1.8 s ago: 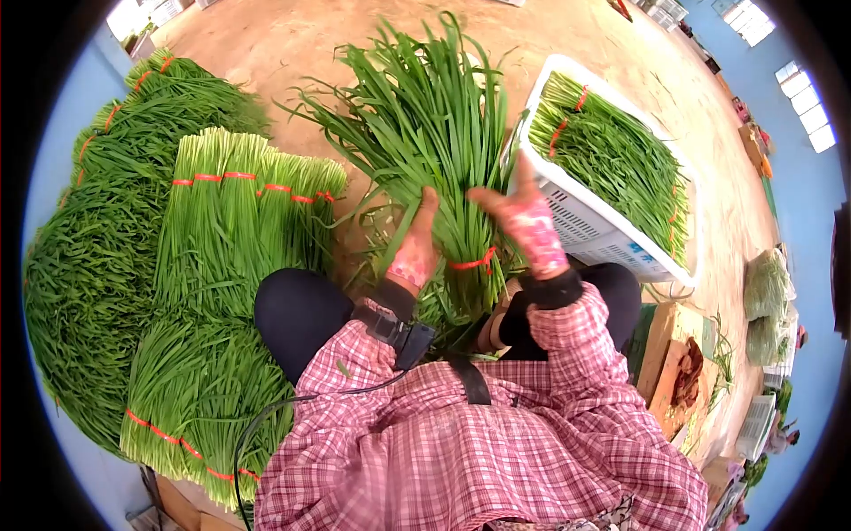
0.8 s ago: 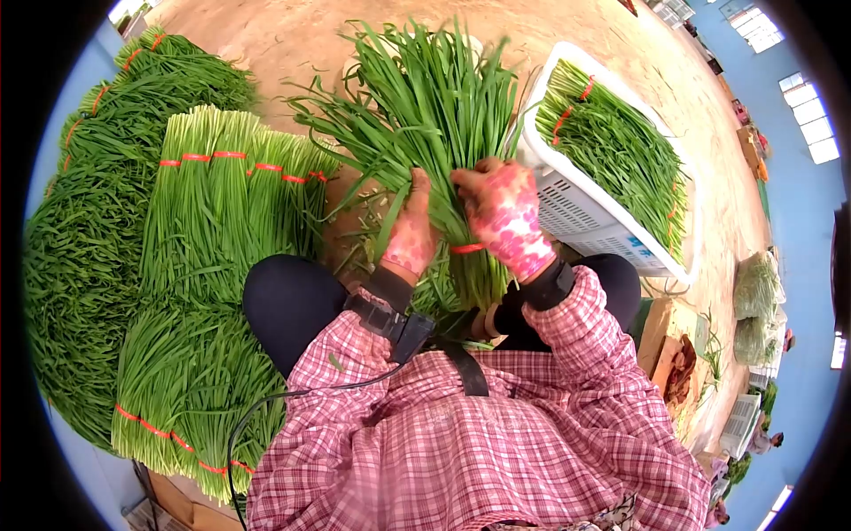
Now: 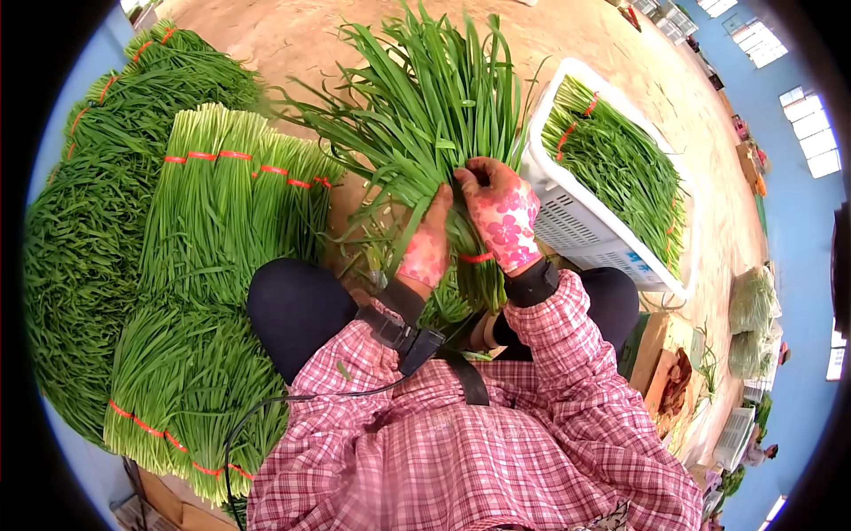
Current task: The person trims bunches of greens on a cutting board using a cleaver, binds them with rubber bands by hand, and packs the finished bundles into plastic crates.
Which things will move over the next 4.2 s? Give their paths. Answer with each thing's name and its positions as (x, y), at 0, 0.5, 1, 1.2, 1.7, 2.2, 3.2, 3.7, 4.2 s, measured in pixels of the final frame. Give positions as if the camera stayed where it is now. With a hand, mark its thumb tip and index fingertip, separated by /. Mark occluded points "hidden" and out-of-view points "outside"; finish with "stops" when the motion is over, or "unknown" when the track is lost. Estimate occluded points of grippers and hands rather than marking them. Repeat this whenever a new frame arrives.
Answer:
bundle of greens with red band: (445, 153) (444, 155) (451, 145) (465, 151) (458, 152) (465, 150) (453, 150) (445, 161) (454, 158)
left hand: (451, 219)/(437, 189) (448, 195)/(452, 203) (441, 207)/(461, 203) (434, 212)/(447, 199) (438, 214)/(450, 204) (448, 206)/(456, 199) (425, 200)/(446, 196) (432, 186)/(448, 181) (441, 187)/(450, 190)
right hand: (464, 174)/(471, 170) (463, 174)/(464, 173) (431, 211)/(410, 198) (379, 219)/(360, 188) (297, 229)/(279, 195) outside outside (477, 205)/(475, 181) (490, 203)/(485, 182)

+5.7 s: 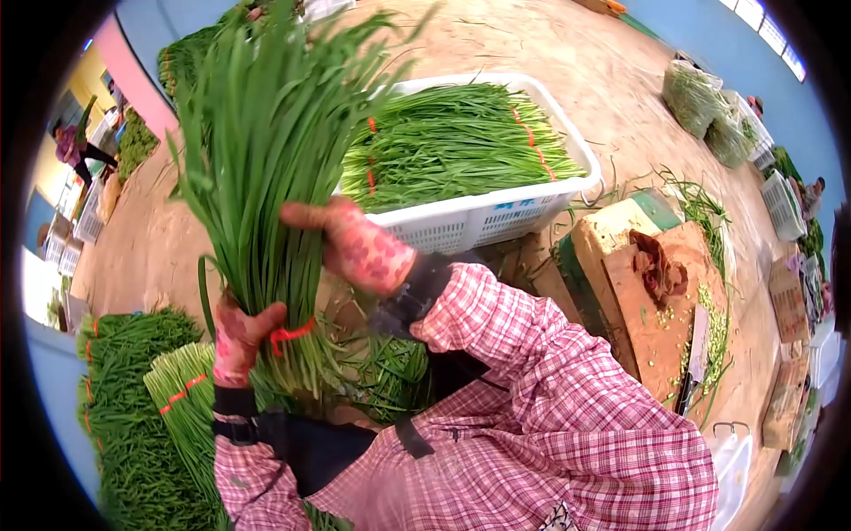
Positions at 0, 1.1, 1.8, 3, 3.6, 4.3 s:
bundle of greens with red band: (273, 186) (425, 109) (406, 105) (421, 105) (427, 107) (409, 107)
left hand: (280, 305)/(260, 268) (380, 135)/(387, 107) (391, 141)/(398, 105) (414, 136)/(414, 108) (415, 134)/(415, 107) (394, 139)/(389, 113)
right hand: (285, 211)/(272, 193) (456, 95)/(451, 102) (430, 127)/(430, 97) (457, 134)/(444, 103) (455, 110)/(454, 91) (461, 135)/(442, 110)

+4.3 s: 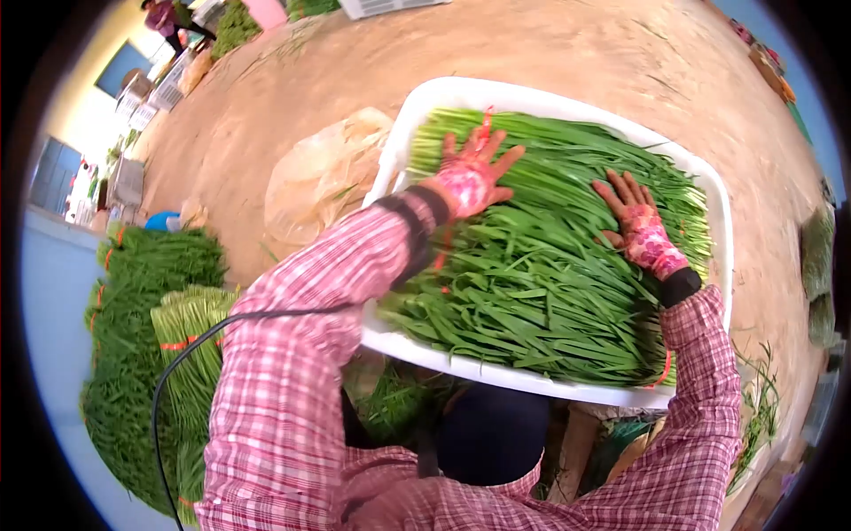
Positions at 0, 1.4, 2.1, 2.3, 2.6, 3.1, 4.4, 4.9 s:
bundle of greens with red band: (552, 162) (564, 193) stops
bundle of greens with red band: (202, 378) (176, 388) (187, 471) (201, 459) (207, 453) (188, 453) (205, 460) (173, 527)
left hand: (508, 196)/(517, 148) (181, 371)/(157, 365) (232, 475)/(162, 438) (231, 464)/(259, 430) (243, 452)/(257, 415) (218, 440)/(229, 416) (232, 455)/(248, 433) (141, 442)/(192, 422)
right hand: (603, 235)/(597, 184) (263, 398)/(252, 376) (240, 476)/(230, 446) (264, 477)/(252, 442) (261, 472)/(252, 429) (242, 430)/(243, 415) (268, 485)/(281, 453) (228, 462)/(236, 418)

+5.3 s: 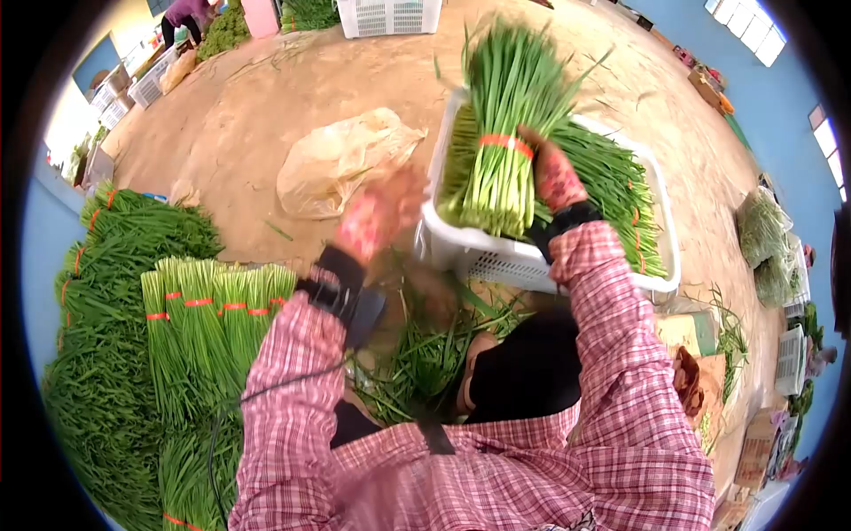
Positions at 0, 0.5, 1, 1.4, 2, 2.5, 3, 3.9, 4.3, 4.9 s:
bundle of greens with red band: (508, 126) (495, 156) (368, 194) (317, 280) (337, 272) (365, 295) (357, 276) (361, 284) (361, 276) (330, 258)
left hand: (390, 189)/(414, 169) (353, 249)/(375, 242) (318, 259)/(372, 239) (321, 302)/(340, 268) (334, 299)/(345, 274) (332, 310)/(332, 318) (344, 311)/(369, 293) (353, 310)/(371, 302) (351, 306)/(363, 292) (347, 299)/(350, 282)
right hand: (518, 131)/(498, 137) (509, 158)/(492, 163) (408, 246)/(402, 237) (321, 238)/(312, 221) (329, 143)/(344, 134) (393, 307)/(377, 319) (417, 264)/(417, 258) (373, 241)/(363, 234) (388, 292)/(370, 285) (344, 197)/(338, 195)

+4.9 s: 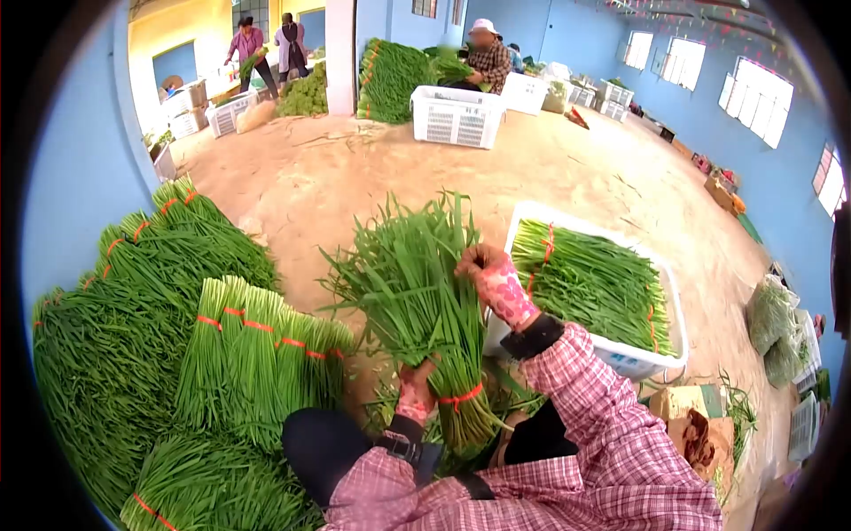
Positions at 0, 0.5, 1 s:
bundle of greens with red band: (428, 316) (405, 332) (434, 325)
left hand: (424, 357)/(427, 344) (408, 348)/(425, 336) (433, 356)/(433, 349)
right hand: (466, 266)/(461, 264) (476, 274)/(483, 258) (464, 345)/(459, 336)

